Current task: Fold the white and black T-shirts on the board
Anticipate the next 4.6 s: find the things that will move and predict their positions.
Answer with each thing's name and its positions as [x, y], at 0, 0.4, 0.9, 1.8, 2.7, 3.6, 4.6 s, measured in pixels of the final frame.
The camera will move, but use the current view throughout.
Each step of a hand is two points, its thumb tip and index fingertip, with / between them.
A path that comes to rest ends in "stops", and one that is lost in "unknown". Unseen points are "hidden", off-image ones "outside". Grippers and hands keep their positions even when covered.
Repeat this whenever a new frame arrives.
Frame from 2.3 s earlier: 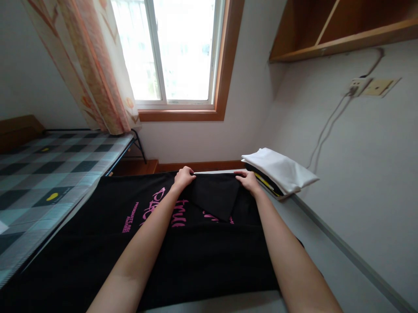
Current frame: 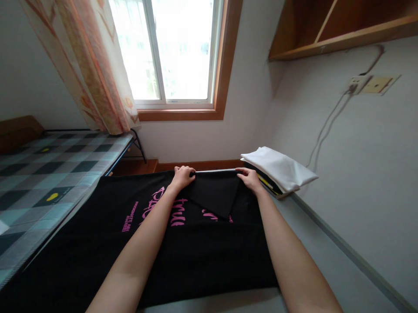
left hand: [194, 176]/[196, 174] [195, 173]/[197, 171] [194, 171]/[197, 169] [197, 174]/[198, 170] [197, 174]/[198, 172] [165, 176]/[167, 175] [109, 172]/[111, 171]
right hand: [237, 175]/[234, 170] [239, 171]/[236, 168] [239, 167]/[238, 165] [240, 168]/[237, 167] [239, 173]/[234, 169] [234, 174]/[230, 172] [231, 166]/[228, 166]

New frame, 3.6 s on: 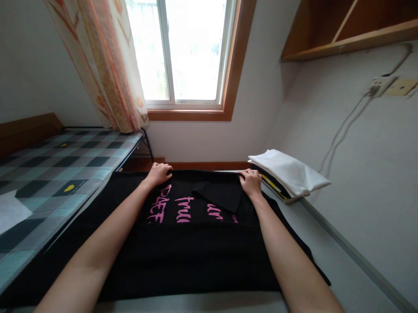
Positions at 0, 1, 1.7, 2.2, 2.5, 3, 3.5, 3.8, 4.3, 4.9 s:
black T-shirt with pink lettering: [183, 226] [180, 219] [181, 222] [181, 225] [182, 224] [182, 226] [184, 236] [183, 239] stops
left hand: [172, 174]/[174, 173] [121, 168]/[122, 167] [97, 188]/[101, 187] [81, 195]/[87, 194] [80, 220]/[91, 216] [170, 219]/[176, 212] [195, 217]/[199, 215] stops
right hand: [240, 175]/[237, 173] [237, 167]/[235, 167] [252, 184]/[246, 182] [263, 190]/[256, 187] [265, 207]/[259, 204] [267, 200]/[261, 196] [270, 209]/[265, 207] [283, 207]/[275, 206] [269, 212]/[267, 208] [273, 209]/[275, 214]

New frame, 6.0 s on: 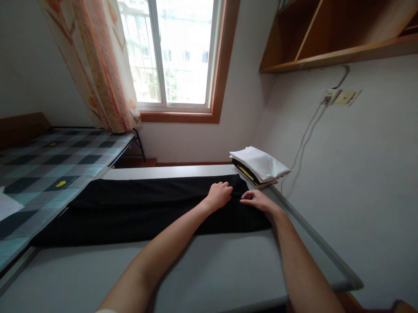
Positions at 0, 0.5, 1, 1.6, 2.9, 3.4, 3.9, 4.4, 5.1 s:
black T-shirt with pink lettering: [171, 207] [171, 207] [174, 216] [172, 207] [168, 206] [169, 206] [172, 206] [196, 204] [196, 205]
left hand: [230, 196]/[229, 194] [232, 192]/[231, 193] [189, 196]/[195, 194] [77, 207]/[88, 202] [96, 183]/[90, 191] unknown
right hand: [240, 202]/[242, 201] [237, 196]/[244, 198] [238, 190]/[242, 196] [240, 192]/[243, 196] [204, 183]/[207, 177] [216, 182]/[221, 175] [219, 181]/[224, 176] [220, 181]/[223, 176] unknown

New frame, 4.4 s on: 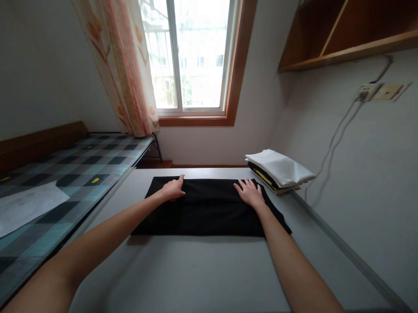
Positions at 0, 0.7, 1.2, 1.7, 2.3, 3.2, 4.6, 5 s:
left hand: [184, 194]/[184, 176] [184, 192]/[186, 183] [191, 194]/[191, 189] [172, 225]/[177, 228] [189, 194]/[187, 195] [187, 195]/[187, 197] [190, 191]/[193, 186] [191, 191]/[193, 186]

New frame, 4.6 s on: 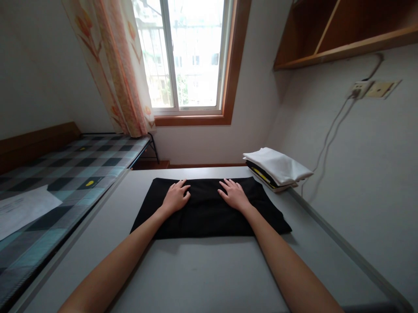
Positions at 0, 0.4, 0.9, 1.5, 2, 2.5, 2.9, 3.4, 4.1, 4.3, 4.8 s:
black T-shirt with pink lettering: [208, 208] [208, 208] [207, 208] [208, 207] [207, 208] [208, 206] [207, 206] [207, 207] [198, 204] [184, 203] [180, 203]
left hand: [188, 192]/[191, 187] [189, 192]/[191, 186] [189, 192]/[191, 186] [188, 192]/[191, 187] [188, 192]/[191, 187] [189, 192]/[191, 187] [190, 192]/[192, 188] [173, 181]/[170, 177] [152, 177]/[149, 169] [150, 177]/[147, 174] [184, 186]/[182, 187]
right hand: [219, 190]/[220, 182] [219, 190]/[219, 182] [219, 190]/[220, 182] [219, 190]/[219, 182] [225, 188]/[226, 182] [259, 194]/[269, 195] [256, 194]/[267, 197] [256, 196]/[265, 200] [246, 181]/[244, 179] [210, 173]/[210, 169] [204, 173]/[202, 172]

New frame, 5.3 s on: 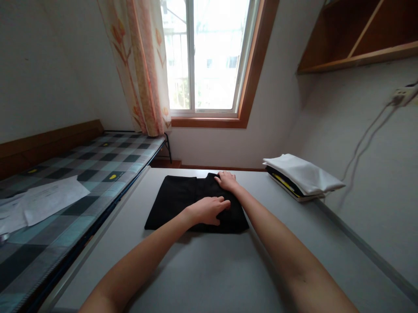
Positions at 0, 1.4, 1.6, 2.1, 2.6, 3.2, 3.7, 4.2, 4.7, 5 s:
black T-shirt with pink lettering: [195, 197] [198, 210] [197, 210] [199, 204] [200, 204] [233, 204] [210, 199] stops
left hand: [218, 223]/[228, 211] [215, 197]/[212, 186] [215, 196]/[213, 184] [185, 178]/[182, 174] [182, 178]/[179, 171] [195, 175]/[193, 176] [200, 173]/[203, 180] [204, 187]/[200, 172] [204, 198]/[198, 182] [204, 180]/[201, 171]
right hand: [215, 177]/[217, 177] [221, 215]/[220, 198] [224, 205]/[223, 193] [224, 191]/[232, 182] [228, 191]/[234, 181] [261, 190]/[263, 179] [227, 179]/[223, 171] [224, 194]/[221, 185] [213, 223]/[207, 202] [217, 206]/[211, 195]

